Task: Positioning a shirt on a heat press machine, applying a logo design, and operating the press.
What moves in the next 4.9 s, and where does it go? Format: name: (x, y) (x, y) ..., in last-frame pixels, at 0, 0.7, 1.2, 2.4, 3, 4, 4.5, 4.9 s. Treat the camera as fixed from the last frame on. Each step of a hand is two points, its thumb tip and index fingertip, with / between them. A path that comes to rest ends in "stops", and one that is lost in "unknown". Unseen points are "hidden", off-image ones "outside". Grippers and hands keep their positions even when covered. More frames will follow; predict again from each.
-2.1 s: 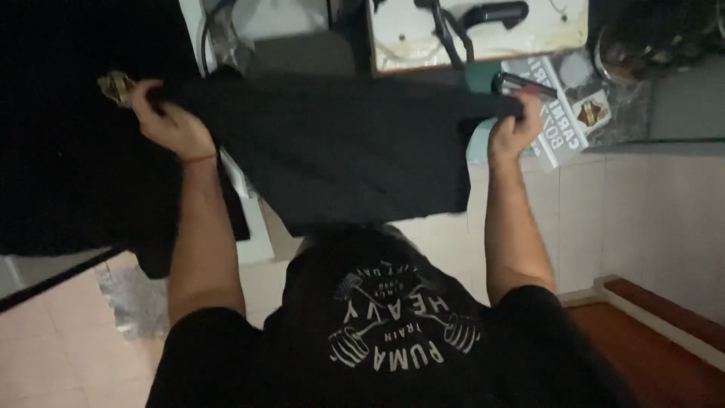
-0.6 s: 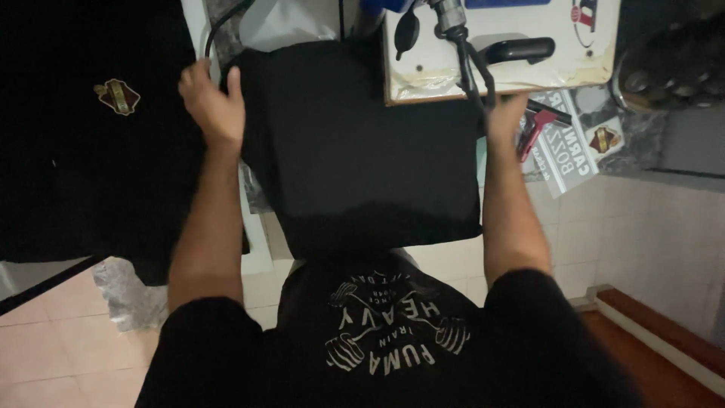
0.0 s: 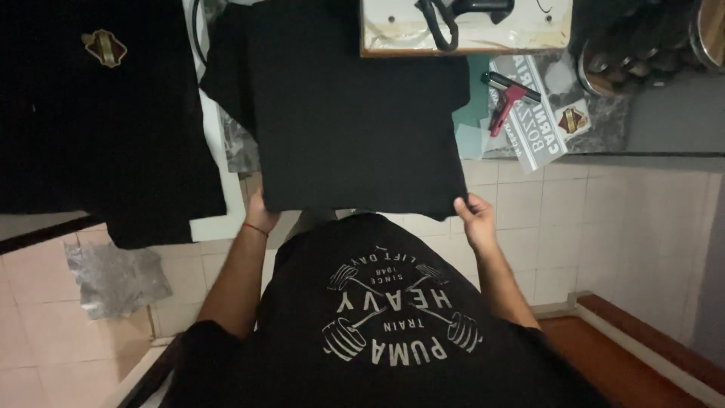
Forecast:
black t-shirt: (351, 113) (335, 104) (345, 114) (345, 110) (338, 102) (339, 115) (334, 117) (341, 107)
left hand: (279, 180)/(283, 176) (232, 168)/(219, 169) (219, 18)/(210, 4) (250, 123)/(250, 127) (238, 183)/(240, 182) (233, 20)/(235, 24) (284, 40)/(267, 6) (353, 101)/(327, 66)
right hand: (456, 193)/(453, 197) (467, 158)/(463, 152) (459, 44)/(451, 52) (464, 138)/(452, 138) (458, 181)/(456, 184) (372, 181)/(393, 142) (414, 191)/(434, 157) (567, 132)/(575, 130)

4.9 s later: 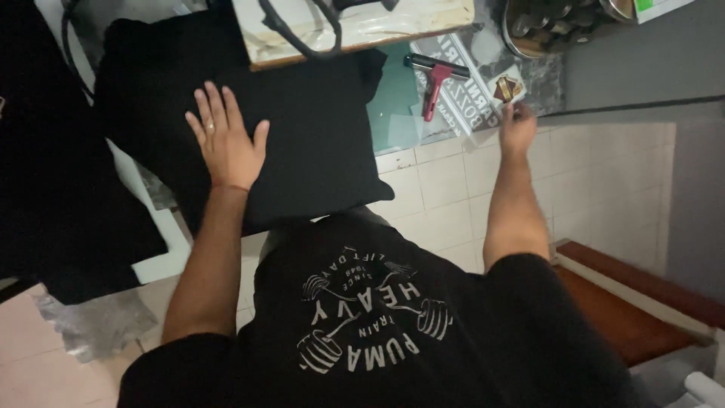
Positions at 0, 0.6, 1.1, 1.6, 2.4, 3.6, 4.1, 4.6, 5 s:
red and gold logo transfer: (507, 87) (511, 84) (488, 98) (490, 98) (467, 102) (284, 115) (273, 119) stops
left hand: (264, 122)/(225, 89) (281, 154)/(247, 129) (281, 155)/(249, 128) (282, 154)/(250, 127) (292, 155)/(245, 116) (284, 140)/(215, 70) (289, 148)/(222, 81) stops
right hand: (507, 103)/(515, 99) (518, 88)/(521, 85) (515, 91)/(519, 88) (487, 102)/(505, 84) (478, 102)/(482, 91) (309, 109)/(307, 97) (283, 175)/(283, 133) stops

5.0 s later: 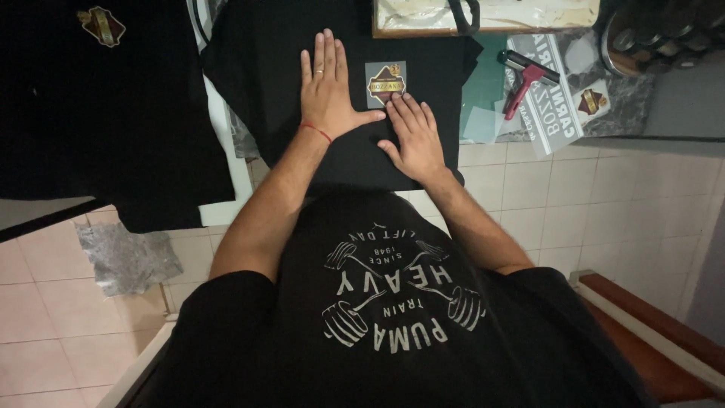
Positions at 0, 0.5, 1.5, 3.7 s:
left hand: (384, 113)/(339, 40) (383, 113)/(339, 40) (373, 100)/(372, 72) (364, 181)/(349, 149)
right hand: (377, 142)/(387, 102) (378, 142)/(389, 102) (397, 125)/(400, 102) unknown

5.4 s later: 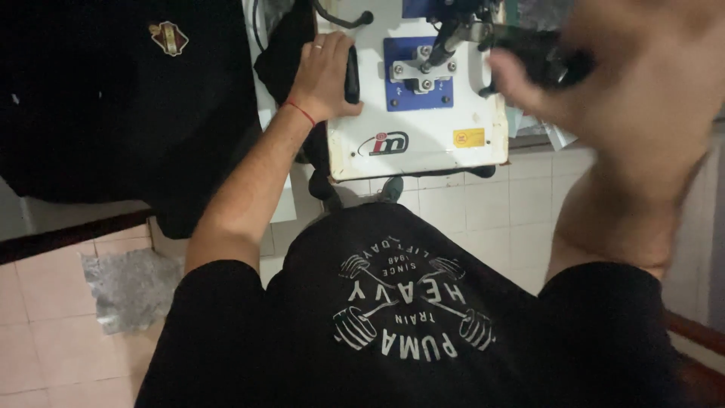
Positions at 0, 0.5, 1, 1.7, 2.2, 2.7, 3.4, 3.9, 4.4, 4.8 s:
white and blue heat press head with lever: (417, 85) (418, 85) (443, 100) (431, 75) (421, 74) stops
left hand: (360, 102)/(350, 41) (370, 112)/(355, 33) (537, 56)/(489, 92) (452, 57)/(448, 47) (403, 31)/(406, 24) (360, 27)/(342, 22) (356, 23)/(340, 23) (358, 32)/(341, 24) (357, 35)/(341, 33) (358, 34)/(342, 33)
right hand: (473, 62)/(562, 76) (490, 125)/(513, 86) (496, 97)/(497, 87) (458, 70)/(464, 45) (481, 38)/(489, 31) (474, 36)/(488, 28) (488, 28)/(491, 29) (485, 31)/(489, 30) (486, 32)/(493, 29) (485, 34)/(496, 28)

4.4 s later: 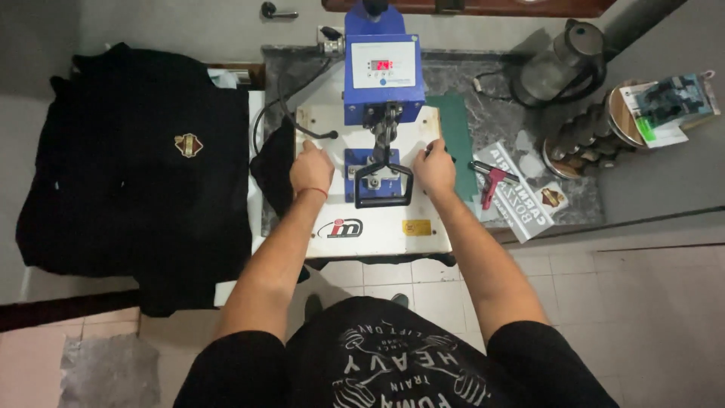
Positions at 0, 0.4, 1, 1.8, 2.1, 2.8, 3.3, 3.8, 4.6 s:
right hand: (423, 153)/(430, 151) (422, 154)/(432, 150) (421, 156)/(431, 151) (413, 149)/(430, 142) (412, 151)/(429, 146) (413, 151)/(429, 145) (413, 152)/(427, 151) (407, 190)/(409, 188) (365, 206)/(372, 208)

